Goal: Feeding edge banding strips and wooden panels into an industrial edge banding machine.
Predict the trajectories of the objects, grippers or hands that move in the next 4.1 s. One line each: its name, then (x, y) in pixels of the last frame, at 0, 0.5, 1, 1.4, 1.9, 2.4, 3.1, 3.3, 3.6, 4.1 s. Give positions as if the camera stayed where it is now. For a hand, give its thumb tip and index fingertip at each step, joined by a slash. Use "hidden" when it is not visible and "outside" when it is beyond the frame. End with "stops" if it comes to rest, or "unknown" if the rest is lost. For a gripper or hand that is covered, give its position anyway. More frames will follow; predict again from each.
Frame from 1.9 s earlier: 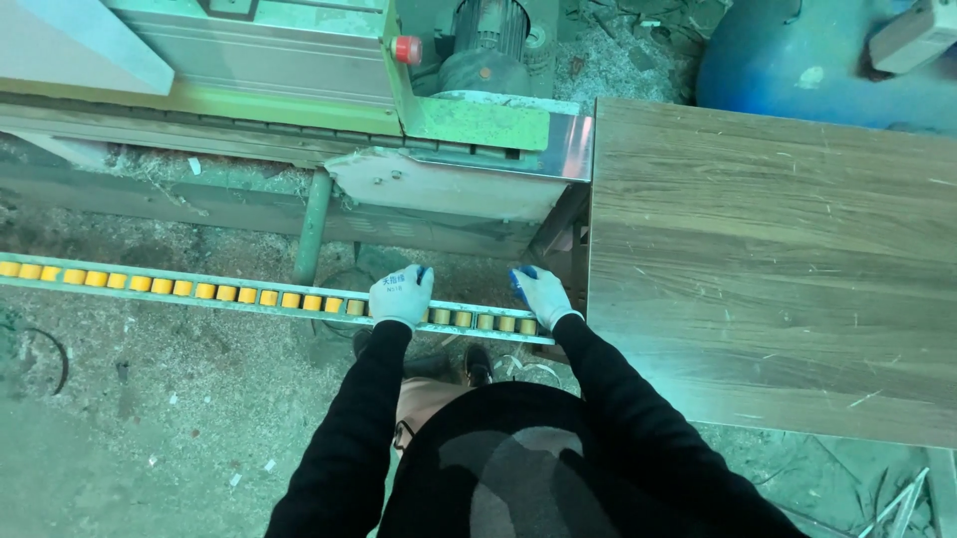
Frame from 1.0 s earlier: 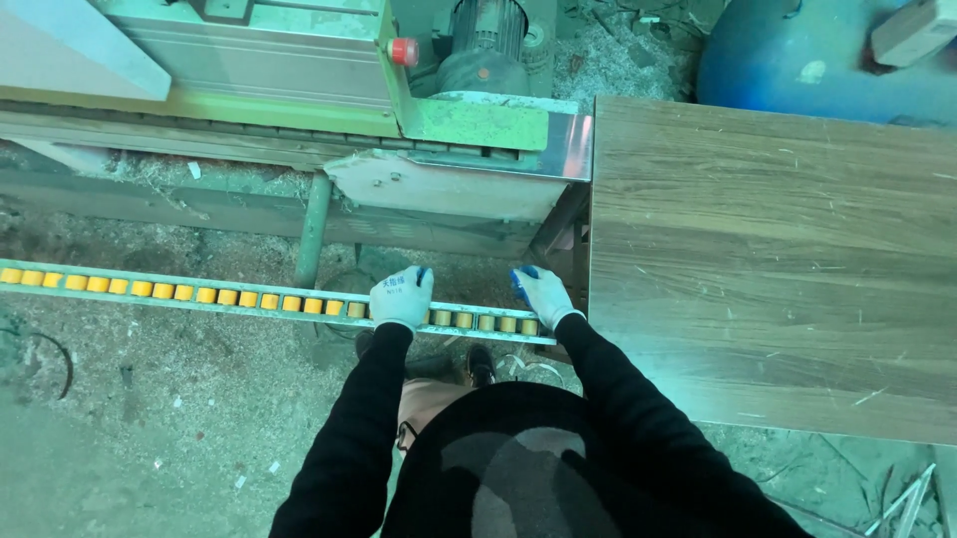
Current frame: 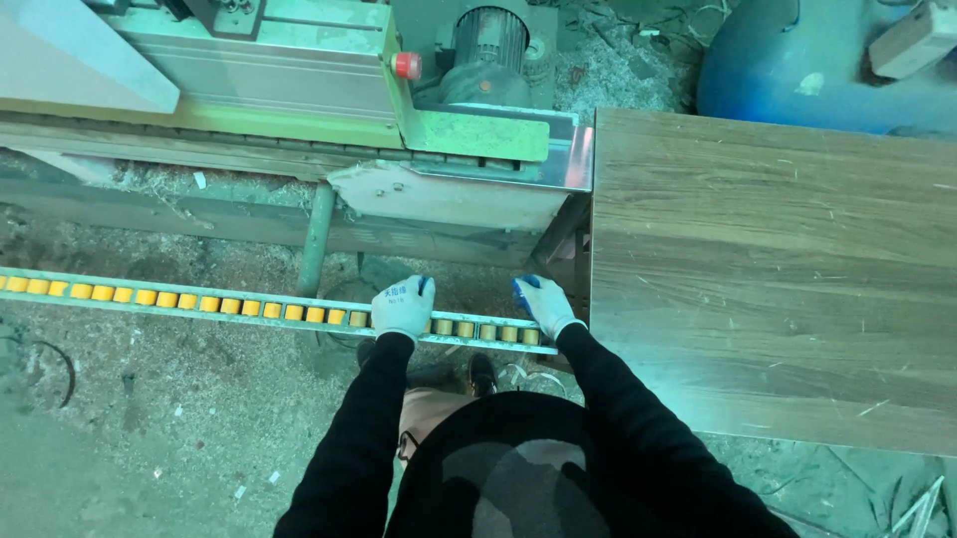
right hand: (512, 281)/(513, 285) (511, 280)/(512, 285) (513, 282)/(512, 286) (513, 281)/(514, 286) (511, 282)/(513, 286) (511, 281)/(513, 286) (514, 281)/(515, 285) (514, 281)/(515, 285) (512, 283)/(512, 288) (531, 249)/(537, 237)

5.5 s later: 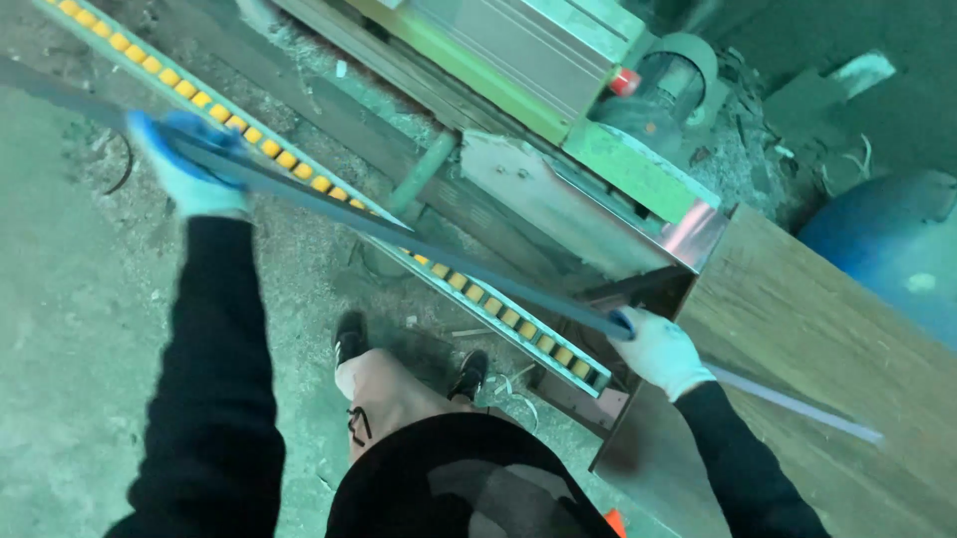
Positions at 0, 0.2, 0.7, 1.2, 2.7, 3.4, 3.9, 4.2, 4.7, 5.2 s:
long dark grey panel strip: (401, 236) (154, 257) outside outside outside outside outside outside outside outside
left hand: (147, 118)/(186, 121) outside outside/(29, 326) outside outside outside outside outside outside outside
right hand: (605, 335)/(612, 325) (531, 335)/(534, 314) (150, 339)/(180, 331) outside outside outside outside outside outside outside

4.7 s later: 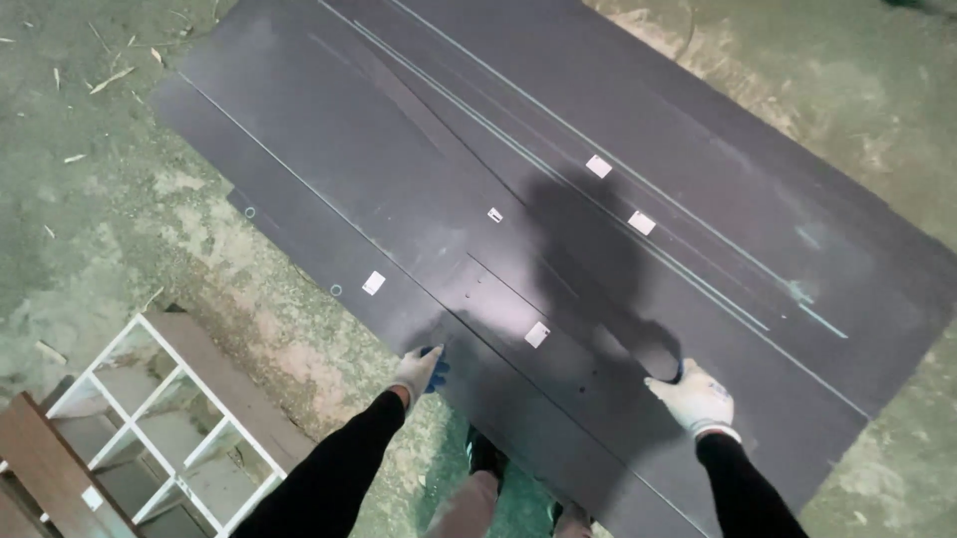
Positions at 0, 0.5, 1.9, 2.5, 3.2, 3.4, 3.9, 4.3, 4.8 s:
long dark grey panel strip: (501, 214) (536, 194) (531, 179) (531, 179) hidden hidden hidden hidden hidden
left hand: (453, 343)/(441, 350) (518, 263)/(512, 263) (593, 340)/(582, 321) outside outside outside outside outside outside
right hand: (645, 378)/(679, 370) (686, 317)/(710, 300) (634, 389)/(621, 380) (467, 394)/(464, 390) outside outside outside outside outside

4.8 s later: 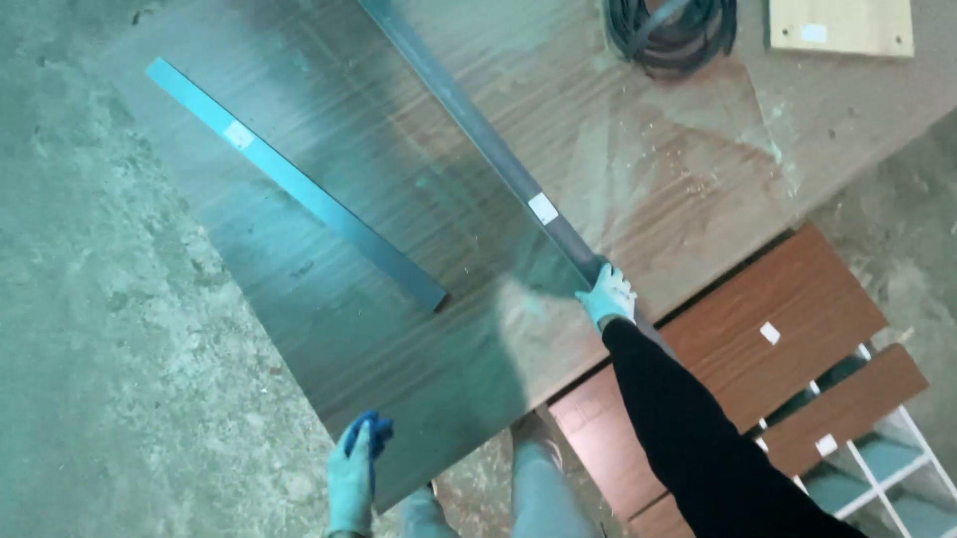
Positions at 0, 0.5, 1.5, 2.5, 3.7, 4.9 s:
long dark grey strip with white label: (478, 131) (435, 129) outside outside outside outside
left hand: (370, 422)/(377, 410) (407, 451)/(412, 432) outside outside outside outside
right hand: (577, 290)/(613, 258) (557, 323)/(565, 303) unknown

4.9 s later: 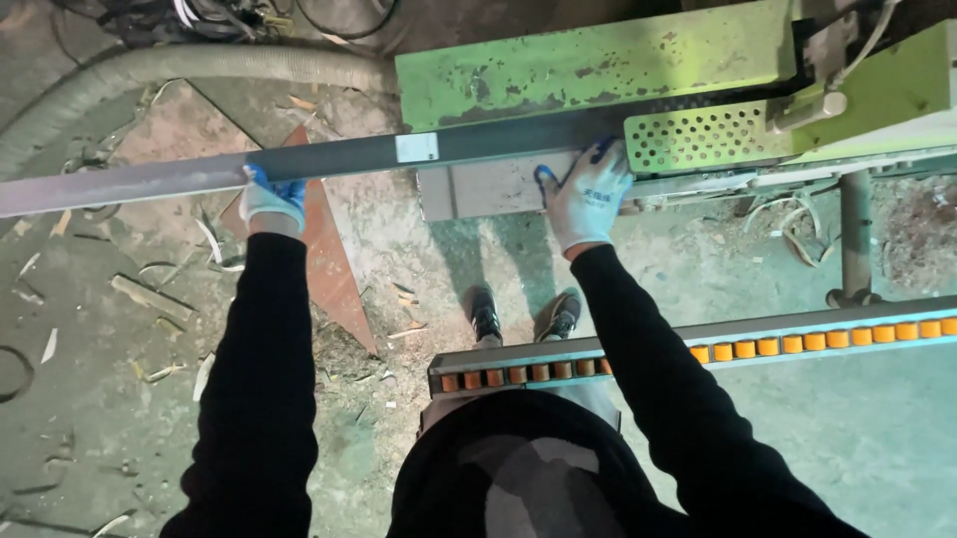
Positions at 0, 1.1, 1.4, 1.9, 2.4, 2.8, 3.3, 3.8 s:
long dark grey strip with white label: (307, 160) (397, 136) (397, 136) (397, 136) (397, 136) hidden hidden hidden
left hand: (249, 154)/(266, 156) (386, 189)/(383, 200) (448, 234)/(426, 210) (544, 282)/(531, 250) (790, 369)/(784, 319) (955, 339)/outside outside outside
right hand: (538, 171)/(596, 144) (540, 237)/(584, 195) (607, 228)/(649, 191) (620, 332)/(627, 318) (872, 443)/(868, 431) outside outside outside

